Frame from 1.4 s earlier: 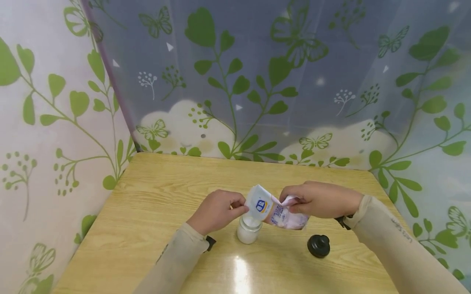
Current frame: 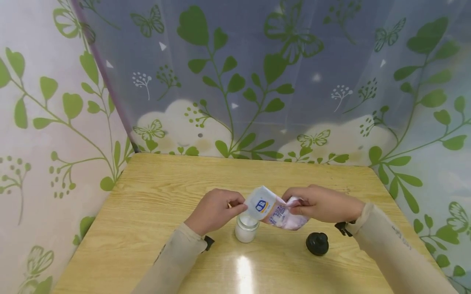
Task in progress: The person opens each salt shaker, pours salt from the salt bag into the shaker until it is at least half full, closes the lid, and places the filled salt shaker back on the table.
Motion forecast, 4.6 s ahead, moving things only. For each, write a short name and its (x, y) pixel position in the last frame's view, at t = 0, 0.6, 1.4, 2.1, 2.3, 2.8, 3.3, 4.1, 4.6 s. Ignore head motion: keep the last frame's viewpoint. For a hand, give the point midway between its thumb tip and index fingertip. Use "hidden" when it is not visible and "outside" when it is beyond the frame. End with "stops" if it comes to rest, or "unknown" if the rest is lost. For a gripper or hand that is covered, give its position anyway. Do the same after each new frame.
white and pink salt bag: (274, 209) (279, 213) (289, 221) (301, 218) (310, 219) (332, 212) (320, 213) (325, 212) (334, 213)
left hand: (246, 205) (252, 202) (269, 201) (302, 196) (308, 190) (228, 192) (208, 197) (223, 202) (250, 216)
right hand: (282, 206) (286, 210) (290, 220) (298, 203) (305, 196) (327, 195) (313, 209) (324, 195) (307, 240)

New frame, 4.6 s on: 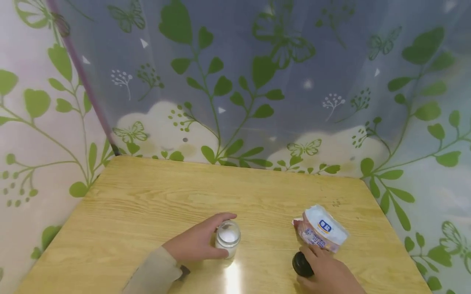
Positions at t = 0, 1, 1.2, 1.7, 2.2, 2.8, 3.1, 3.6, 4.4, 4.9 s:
black shaker lid: (302, 264) (241, 235) stops
glass salt shaker jar: (227, 239) (232, 244) (233, 247) stops
left hand: (233, 229) (241, 235) (241, 234) (241, 235) stops
right hand: (293, 256) (238, 231) (234, 229) (232, 233) (231, 228) (235, 225) (233, 224) (233, 224) stops

